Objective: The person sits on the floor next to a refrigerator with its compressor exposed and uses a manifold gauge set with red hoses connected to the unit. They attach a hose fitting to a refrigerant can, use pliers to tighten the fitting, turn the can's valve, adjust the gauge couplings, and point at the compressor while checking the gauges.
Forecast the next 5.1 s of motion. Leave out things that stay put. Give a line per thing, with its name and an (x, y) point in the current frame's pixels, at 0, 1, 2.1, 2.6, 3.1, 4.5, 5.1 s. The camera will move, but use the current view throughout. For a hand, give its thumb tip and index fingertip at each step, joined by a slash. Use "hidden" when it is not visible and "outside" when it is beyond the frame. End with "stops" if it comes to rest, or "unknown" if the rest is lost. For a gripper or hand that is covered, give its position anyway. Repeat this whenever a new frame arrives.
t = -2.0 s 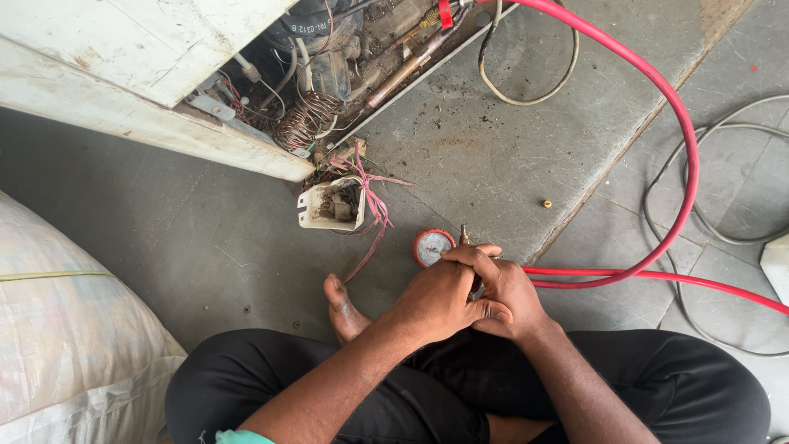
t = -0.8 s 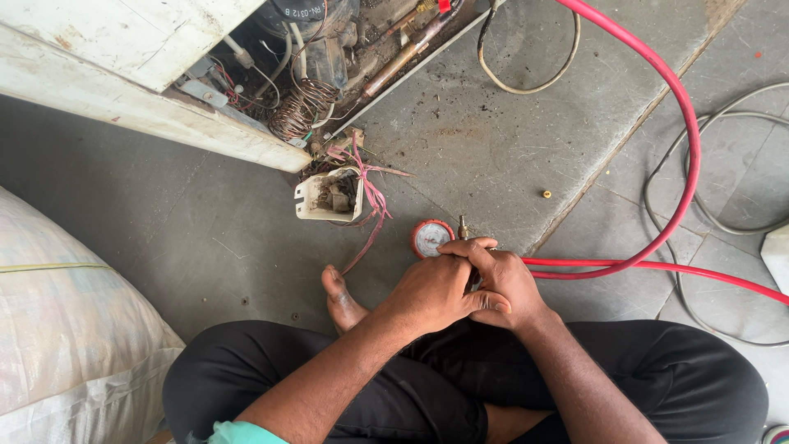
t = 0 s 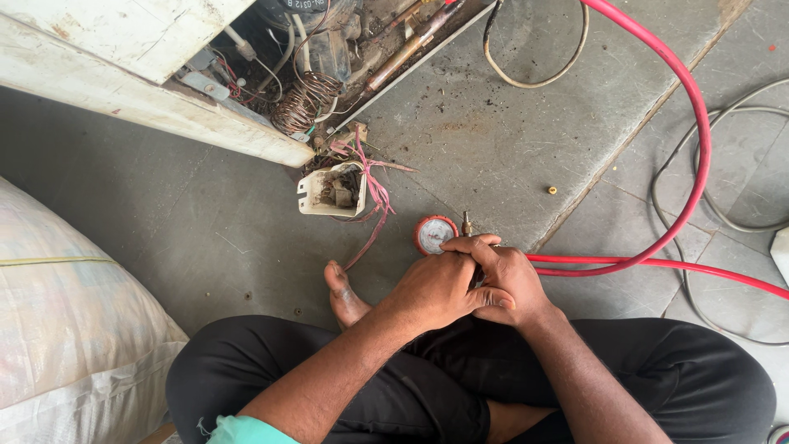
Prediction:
manifold gauge set with red and blue dials: (451, 242) (462, 267) (459, 289) (454, 280) (459, 275) (459, 269) (457, 268)
left hand: (508, 305)/(492, 237) (467, 257)/(461, 217) (418, 309)/(422, 274) (431, 322)/(424, 298) (434, 309)/(420, 296) (440, 305)/(429, 290) (437, 305)/(427, 293)
right hand: (459, 295)/(451, 244) (497, 236)/(490, 212) (494, 302)/(485, 286) (487, 297)/(486, 287) (489, 293)/(488, 284) (485, 285)/(493, 276) (488, 283)/(493, 276)

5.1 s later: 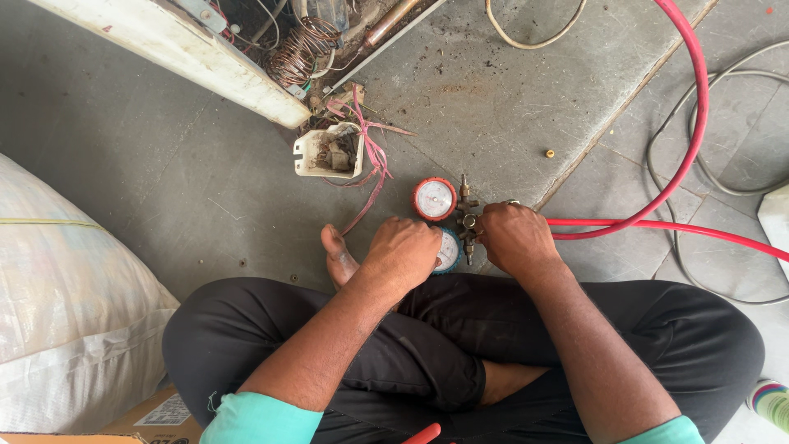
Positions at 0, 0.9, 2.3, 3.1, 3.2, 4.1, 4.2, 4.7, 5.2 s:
right hand: (484, 239)/(488, 232) (484, 237)/(486, 234) (436, 91)/(401, 56) (422, 80)/(386, 8) (420, 77)/(382, 3) (424, 75)/(383, 7) (424, 75)/(383, 8) (418, 71)/(388, 10) (414, 69)/(374, 9)

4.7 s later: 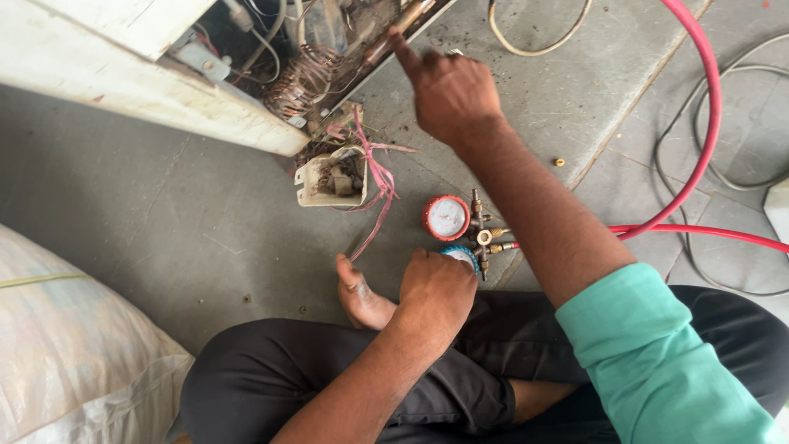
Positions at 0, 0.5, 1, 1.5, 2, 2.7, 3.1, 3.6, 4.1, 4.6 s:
manifold gauge set with red and blue dials: (469, 238) (468, 238) (468, 238) (469, 238) (469, 237) (468, 237) (446, 239) stops
left hand: (456, 289)/(452, 286) (454, 288)/(450, 282) (455, 294)/(450, 281) (455, 291)/(452, 281) (454, 298)/(451, 285) (458, 280)/(452, 280) (453, 288)/(441, 267) stops
right hand: (432, 91)/(399, 30) (428, 89)/(385, 30) (434, 91)/(386, 33) (433, 92)/(386, 33) (434, 93)/(384, 34) (431, 97)/(393, 37) (416, 90)/(386, 39) (405, 81)/(380, 25) (407, 81)/(381, 23) (404, 75)/(377, 16)

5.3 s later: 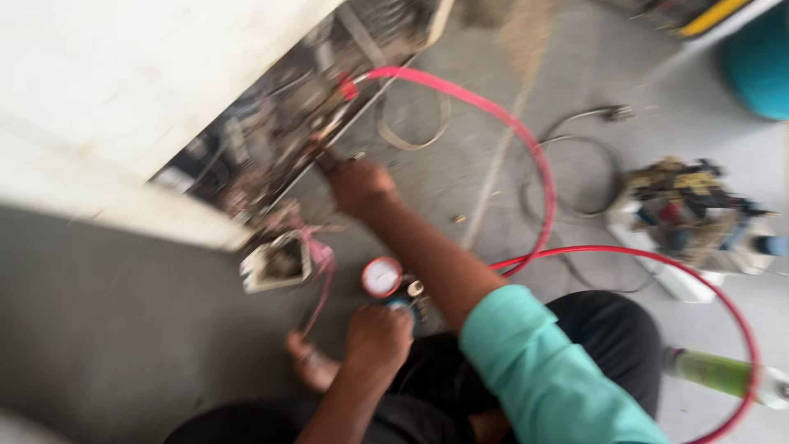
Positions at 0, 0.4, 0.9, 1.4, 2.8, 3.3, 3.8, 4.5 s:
left hand: (406, 332)/(399, 328) (405, 325)/(404, 330) (404, 330)/(404, 333) (401, 323)/(401, 329) (396, 344)/(381, 337) (400, 341)/(390, 333) (407, 352)/(390, 347) (407, 354)/(380, 350)
right hand: (343, 199)/(318, 152) (351, 185)/(310, 147) (356, 185)/(306, 147) (356, 195)/(308, 150) (444, 308)/(441, 305) (447, 306)/(438, 298) stops

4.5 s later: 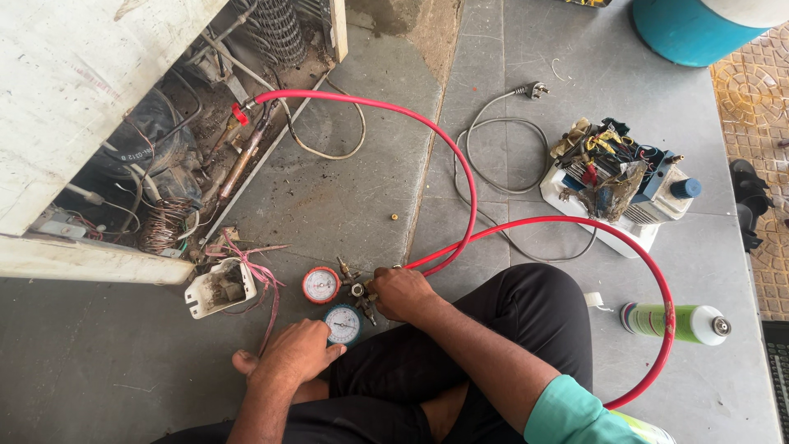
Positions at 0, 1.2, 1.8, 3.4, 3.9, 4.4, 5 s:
left hand: (342, 351)/(318, 352) (339, 339)/(318, 326) (336, 338)/(313, 326) (320, 316)/(319, 311) (332, 314)/(324, 309) (332, 316)/(321, 312) (326, 337)/(316, 334)
right hand: (381, 302)/(375, 293) (383, 299)/(374, 296) (385, 301)/(378, 298) (425, 236)/(441, 224) unknown

